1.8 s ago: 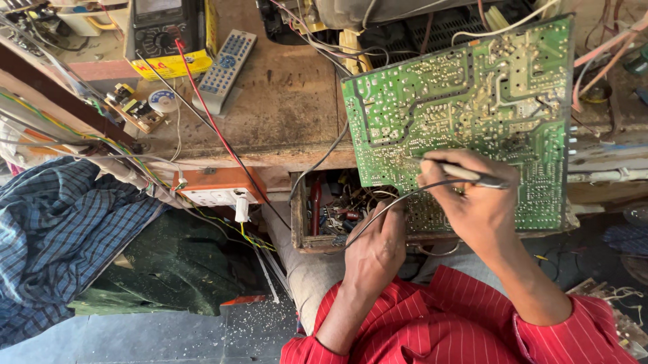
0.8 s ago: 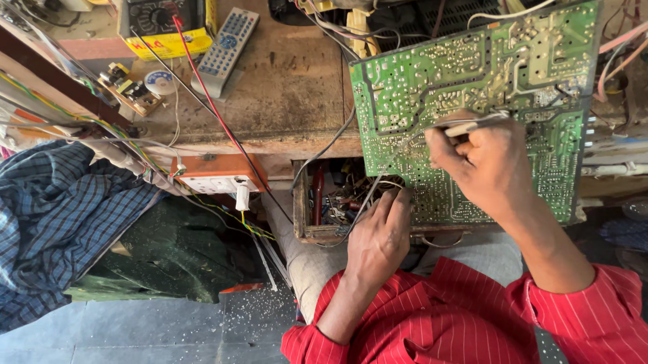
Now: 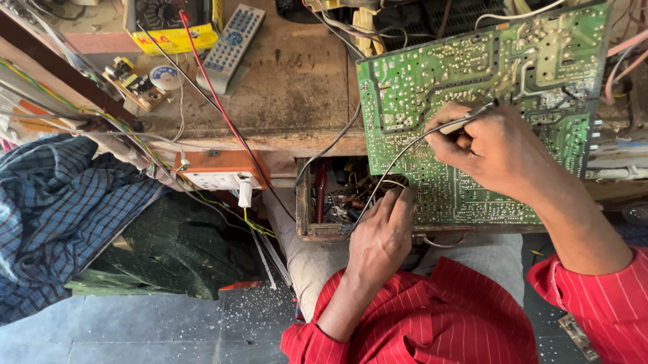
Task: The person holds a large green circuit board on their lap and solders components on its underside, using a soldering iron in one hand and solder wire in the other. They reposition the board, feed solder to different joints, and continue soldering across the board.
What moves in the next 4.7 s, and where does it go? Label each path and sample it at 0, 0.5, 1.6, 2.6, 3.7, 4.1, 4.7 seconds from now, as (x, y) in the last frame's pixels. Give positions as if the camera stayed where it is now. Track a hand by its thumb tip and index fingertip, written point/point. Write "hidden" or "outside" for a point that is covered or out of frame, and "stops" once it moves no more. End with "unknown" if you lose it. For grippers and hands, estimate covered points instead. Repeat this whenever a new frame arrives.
large green circuit board: (482, 121) (483, 120) (486, 121) (494, 120) stops
pen-shaped soldering tool with black cord: (461, 122) (454, 124) (476, 170) (458, 190) (450, 197) (451, 189) (468, 180)
right hand: (430, 140)/(432, 133) (429, 144)/(429, 137) (437, 157)/(438, 148) (435, 168)/(430, 158) (434, 174)/(428, 159) (431, 163)/(430, 152) (441, 158)/(441, 148)

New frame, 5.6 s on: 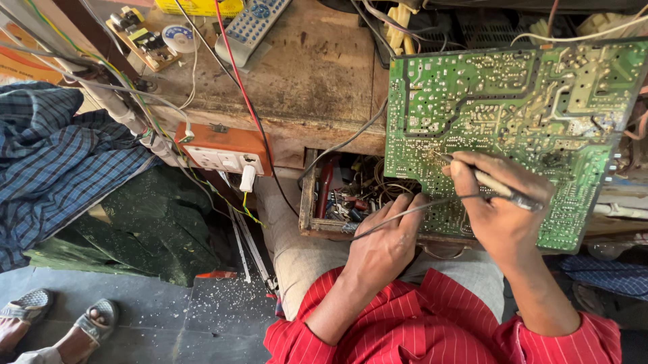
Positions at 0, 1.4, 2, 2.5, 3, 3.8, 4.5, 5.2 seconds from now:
pen-shaped soldering tool with black cord: (490, 182) (495, 176) (498, 169) (493, 160) (485, 166) (474, 124) (464, 105) (425, 109)
left hand: (411, 224)/(421, 195) (417, 217)/(422, 193) (417, 217)/(421, 193) (417, 215)/(419, 196) (417, 213)/(417, 194) (417, 217)/(421, 191) (416, 218)/(420, 191) (420, 214)/(423, 187)
right hand: (455, 163)/(457, 152) (461, 159)/(458, 150) (463, 157)/(460, 147) (455, 155)/(455, 142) (448, 158)/(451, 142) (444, 143)/(447, 127) (442, 126)/(459, 103) (424, 129)/(436, 113)

